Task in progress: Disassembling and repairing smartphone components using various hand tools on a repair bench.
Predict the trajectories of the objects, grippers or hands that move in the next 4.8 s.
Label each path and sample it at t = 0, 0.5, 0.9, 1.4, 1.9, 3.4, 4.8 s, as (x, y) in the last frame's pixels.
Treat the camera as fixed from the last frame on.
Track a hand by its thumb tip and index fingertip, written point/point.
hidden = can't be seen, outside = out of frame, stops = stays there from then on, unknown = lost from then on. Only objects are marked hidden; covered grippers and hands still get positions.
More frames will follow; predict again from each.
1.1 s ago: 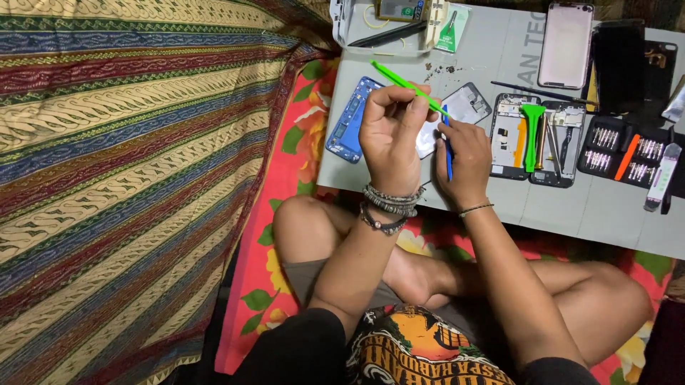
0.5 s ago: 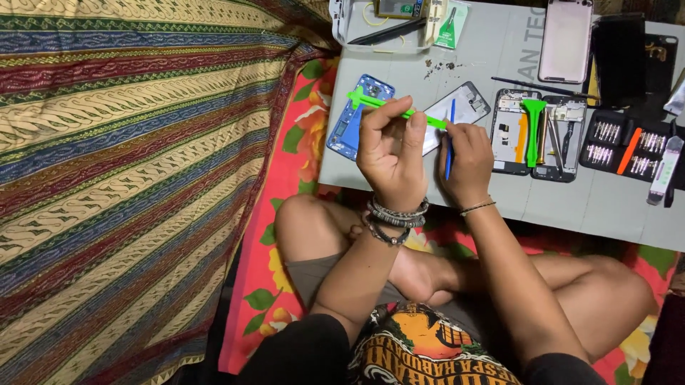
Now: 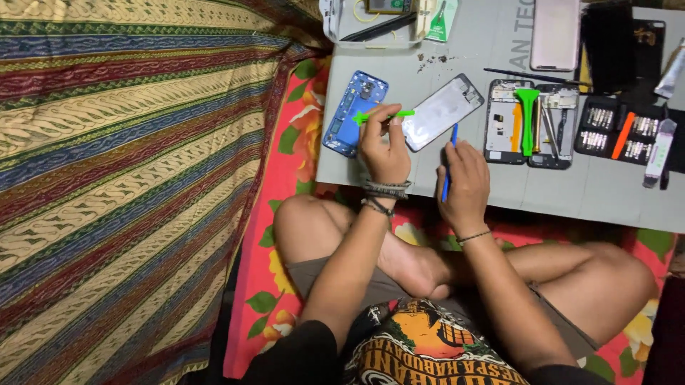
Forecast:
thin green pry tool: (385, 115) (410, 129) (404, 127) (454, 171) (513, 157) (469, 175) (537, 138)
blue spudger: (449, 163) (456, 148) (448, 150) (471, 136) stops
left hand: (391, 115)/(396, 106) (415, 129)/(423, 120) (416, 130)/(420, 120) (454, 182)/(473, 164) (432, 194)/(451, 183) (458, 137)/(449, 117) (502, 164)/(496, 145)
right hand: (442, 163)/(448, 144) (454, 169)/(452, 137) (445, 158)/(449, 130) (464, 167)/(447, 162) (511, 159)/(494, 154) (451, 175)/(464, 174) (515, 138)/(539, 142)

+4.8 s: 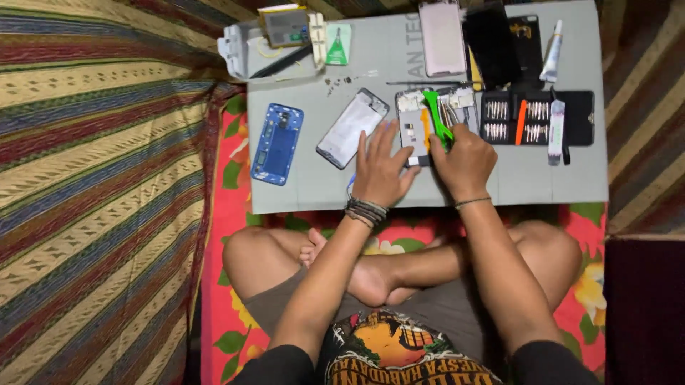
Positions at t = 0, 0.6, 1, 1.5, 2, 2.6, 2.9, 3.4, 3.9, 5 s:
thin green pry tool: (449, 137) (464, 123) (445, 154) (441, 165) (435, 174) (420, 170) (427, 173) (423, 173) (419, 183) (418, 154)
blue spudger: (364, 163) (364, 163) (364, 163) (364, 163) (374, 149) stops
blue phone back cover: (277, 143) (277, 143) (277, 143) (277, 143) (277, 143) (277, 143) (277, 143) (281, 144) (293, 143) (374, 133)
phone assembly with orange flex cable: (416, 127) (413, 134) (412, 134) (411, 134) (408, 135) (396, 131) stops
left hand: (420, 167)/(410, 150) (407, 171)/(399, 169) (407, 173)/(395, 163) (407, 174)/(391, 164) (402, 174)/(388, 161) (392, 172)/(384, 161) (317, 165)/(293, 148) (297, 167)/(254, 144) (277, 167)/(270, 154) (358, 156)/(353, 163)
right hand: (431, 140)/(452, 140) (451, 126)/(470, 134) (427, 158)/(444, 151) (429, 162)/(436, 153) (419, 173)/(427, 155) (407, 173)/(414, 151) (413, 175)/(421, 156) (410, 174)/(419, 155) (401, 179)/(400, 170) (421, 163)/(419, 146)

